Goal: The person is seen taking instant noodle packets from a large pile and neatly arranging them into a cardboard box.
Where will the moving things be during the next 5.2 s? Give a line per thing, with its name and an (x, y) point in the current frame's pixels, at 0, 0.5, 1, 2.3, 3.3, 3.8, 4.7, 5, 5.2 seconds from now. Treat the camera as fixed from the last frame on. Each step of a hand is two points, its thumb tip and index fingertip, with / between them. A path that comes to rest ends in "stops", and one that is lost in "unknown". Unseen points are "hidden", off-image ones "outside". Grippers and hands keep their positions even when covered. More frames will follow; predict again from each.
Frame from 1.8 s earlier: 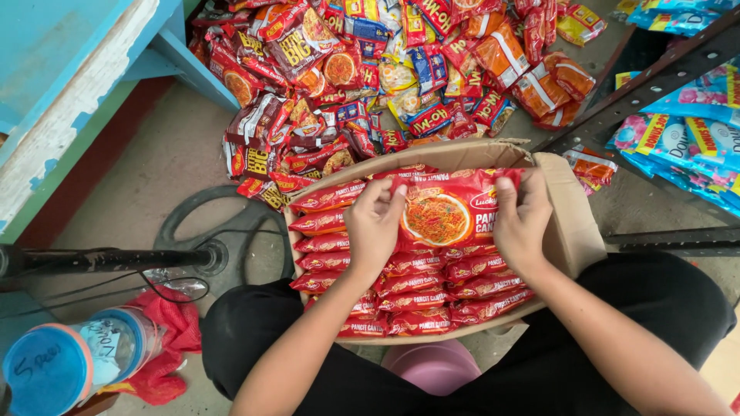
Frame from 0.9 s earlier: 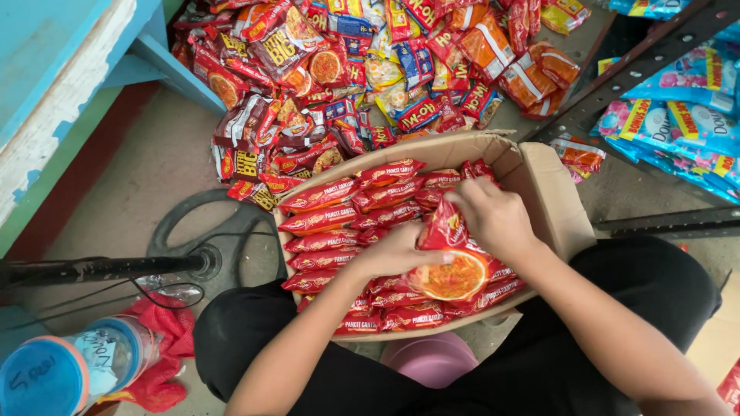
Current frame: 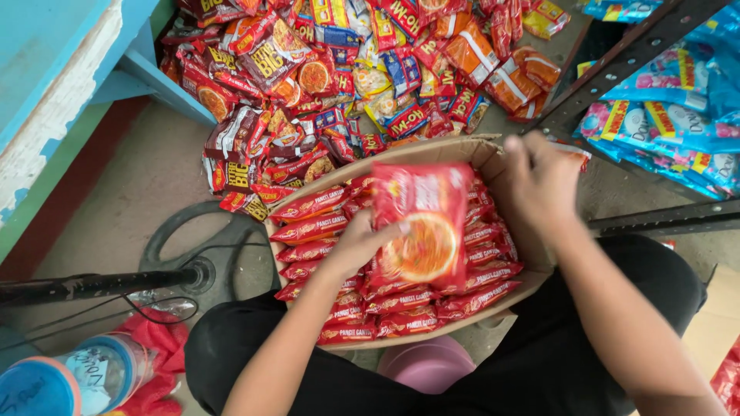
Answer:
red Pancit Canton noodle packet: (421, 228) (438, 168) (439, 187) (440, 190) (452, 178) stops
red Pancit Canton noodle packet: hidden hidden hidden hidden (411, 154) (411, 154) (400, 114) (400, 75) (414, 129)
left hand: (407, 233)/(412, 224) (436, 222)/(446, 184) (432, 235)/(420, 217) (434, 247)/(423, 216) (372, 164)/(362, 148) (401, 139)/(391, 138) (401, 129)/(393, 120) (384, 76)/(385, 77) (378, 127)/(378, 124)
right hand: (501, 145)/(510, 161) (471, 189)/(460, 158) (461, 188)/(442, 173) (413, 199)/(414, 185) (473, 133)/(472, 135) (454, 130)/(458, 130) (418, 116)/(418, 115) (451, 67)/(453, 51) (466, 107)/(478, 108)

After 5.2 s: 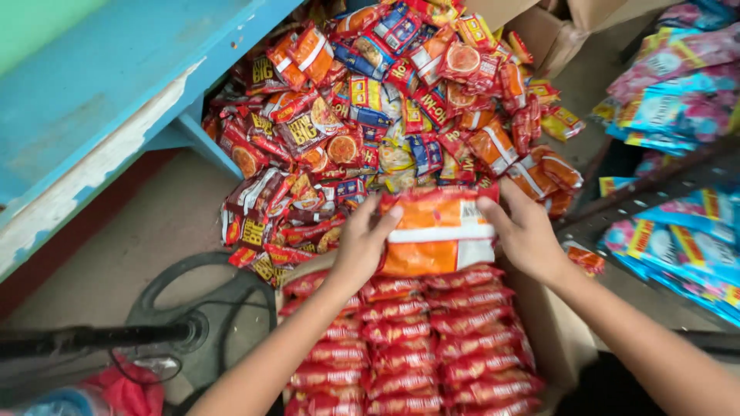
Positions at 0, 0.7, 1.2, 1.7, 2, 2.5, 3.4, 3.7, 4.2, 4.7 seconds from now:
red Pancit Canton noodle packet: (439, 232) (439, 304) (422, 291) (412, 286) (436, 280) (414, 285) (449, 311) (442, 326) (417, 272) (479, 243)
left hand: (398, 210)/(397, 204) (367, 259)/(372, 254) (352, 257)/(360, 266) (340, 246)/(358, 252) (364, 232)/(372, 243) (391, 257)/(408, 258) (437, 310)/(434, 283) (418, 282)/(426, 286) (365, 250)/(388, 243) (452, 282)/(455, 257)
right hand: (485, 202)/(495, 204) (514, 252)/(515, 259) (502, 259)/(478, 255) (458, 274)/(443, 265) (484, 276)/(485, 274) (441, 349)/(435, 337) (480, 257)/(465, 263) (471, 266)/(462, 270) (463, 279)/(475, 247) (506, 261)/(493, 222)

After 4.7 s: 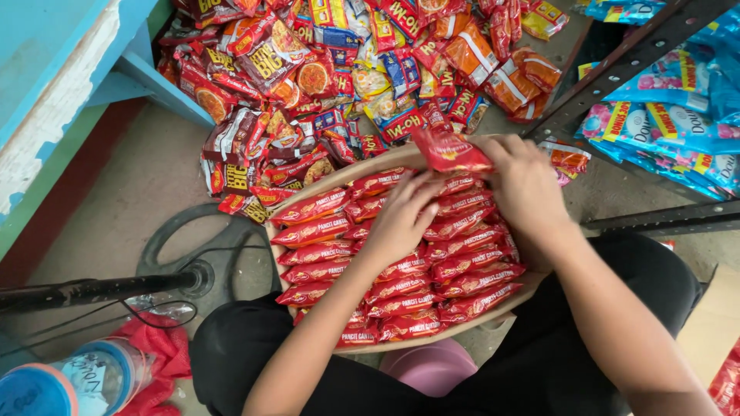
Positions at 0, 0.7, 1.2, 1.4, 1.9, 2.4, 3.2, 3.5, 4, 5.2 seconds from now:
red Pancit Canton noodle packet: (451, 151) (427, 179) (432, 177) (432, 174) (441, 171) (442, 172) (434, 176) stops
left hand: (438, 207)/(440, 183) (428, 223)/(419, 208) (401, 191)/(395, 195) (373, 189)/(384, 176) (368, 190)/(369, 184) (386, 190)/(386, 175) (373, 199)/(375, 180) (373, 198)/(377, 181) (375, 201)/(377, 192) (392, 178)/(390, 170)
right hand: (491, 177)/(473, 137) (449, 178)/(436, 163) (454, 179)/(437, 157) (456, 177)/(445, 162) (466, 175)/(453, 157) (469, 176)/(453, 157) (463, 181)/(443, 159) (460, 181)/(442, 162) (452, 186)/(436, 163) (418, 201)/(424, 178)

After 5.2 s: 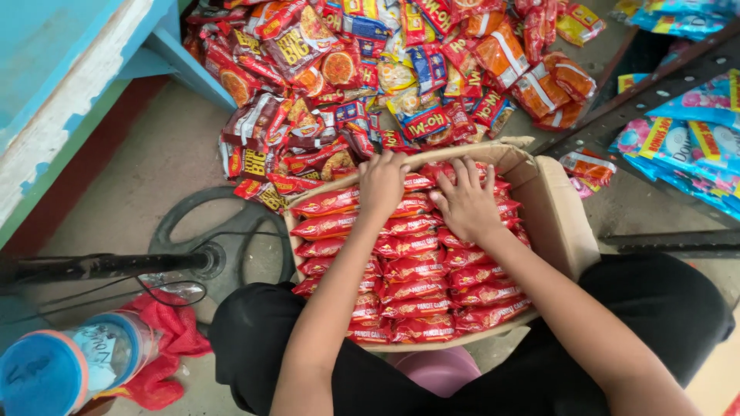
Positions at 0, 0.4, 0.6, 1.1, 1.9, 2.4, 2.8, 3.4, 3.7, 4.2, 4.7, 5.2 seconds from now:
red Pancit Canton noodle packet: hidden hidden hidden (349, 178) (349, 178) (349, 178) (349, 178) (349, 193) (338, 159) (451, 125) (407, 197) (411, 214)
red Pancit Canton noodle packet: hidden hidden hidden hidden (395, 179) (395, 179) (395, 179) (385, 196) (379, 174) (533, 131) (452, 202) (455, 225)
cardboard box of noodle packets: (434, 248) (436, 251) (438, 250) (434, 257) (422, 240) (420, 227) (423, 226) (426, 229) (425, 233) (428, 245) stops
small red Ho-Mi noodle packet: (395, 141) (395, 141) (395, 141) (395, 141) (395, 141) (387, 131) (371, 115) (379, 127) stops
left hand: (408, 169)/(406, 162) (416, 173)/(406, 152) (422, 178)/(406, 153) (411, 190)/(408, 167) (416, 185)/(394, 188) (425, 193)/(396, 187) (427, 194)/(396, 180) (428, 198)/(396, 181) (429, 193)/(398, 174) (382, 131)/(413, 136) (425, 214)/(407, 193) (443, 245)/(418, 197)
right hand: (432, 194)/(440, 171) (435, 194)/(443, 164) (441, 178)/(456, 139) (438, 178)/(455, 158) (423, 185)/(416, 171) (405, 194)/(386, 168) (390, 129)/(388, 112) (371, 201)/(363, 186) (361, 172)/(347, 160) (542, 106)/(512, 112) (464, 203)/(468, 179) (479, 183)/(474, 174)

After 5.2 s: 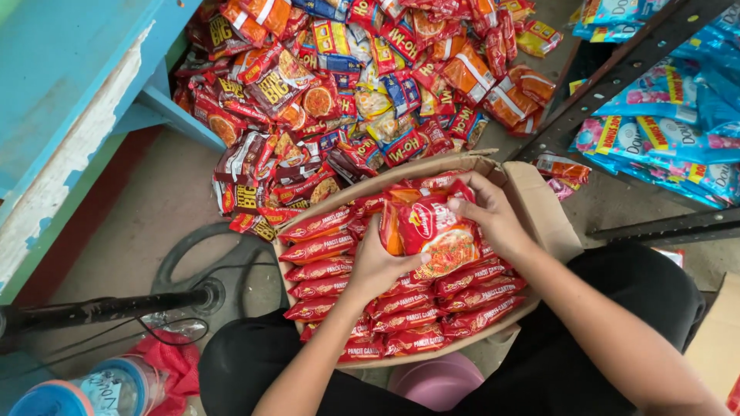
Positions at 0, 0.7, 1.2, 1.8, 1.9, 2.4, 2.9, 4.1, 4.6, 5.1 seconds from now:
red Pancit Canton noodle packet: (393, 229) (414, 232) (412, 238) (370, 202) (352, 189) (348, 187) (367, 198) (402, 216) (410, 201) (512, 142)
red Pancit Canton noodle packet: (441, 235) (448, 257) (449, 265) (462, 252) (460, 248) (485, 198) (481, 169) (475, 183) stops
left hand: (430, 255)/(402, 212) (432, 275)/(404, 224) (431, 282)/(409, 233) (356, 207)/(347, 189) (339, 191)/(332, 180) (332, 188)/(331, 178) (353, 199)/(350, 189) (354, 198)/(379, 201) (369, 196)/(381, 178) (422, 243)/(423, 212)
right hand: (455, 193)/(450, 186) (444, 239)/(454, 224) (467, 198)/(483, 187) (485, 251)/(491, 220) (474, 248)/(475, 199) (482, 209)/(488, 173) (475, 190)/(496, 173) (449, 229)/(425, 218) (471, 181)/(453, 170) (521, 152)/(552, 124)

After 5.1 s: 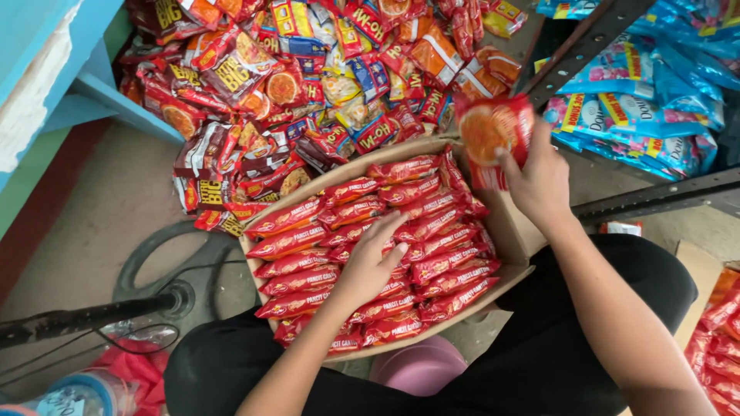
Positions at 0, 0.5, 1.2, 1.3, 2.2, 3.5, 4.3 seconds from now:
red Pancit Canton noodle packet: (494, 139) (471, 160) (464, 161) (464, 161) (463, 148) (469, 179) (469, 179)
cardboard box of noodle packets: (391, 248) (391, 248) (391, 248) (391, 248) (414, 235) (402, 271) (375, 283)
left hand: (406, 246)/(406, 213) (411, 255)/(409, 231) (460, 201)/(457, 183) (467, 200)/(456, 186) (468, 204)/(458, 174) (446, 211)/(420, 176) (381, 228)/(364, 195)
right hand: (503, 147)/(533, 117) (474, 178)/(495, 149) (464, 178)/(489, 165) (467, 179)/(488, 166) (467, 161)/(469, 161) (478, 231)/(476, 234) (388, 249)/(390, 206)

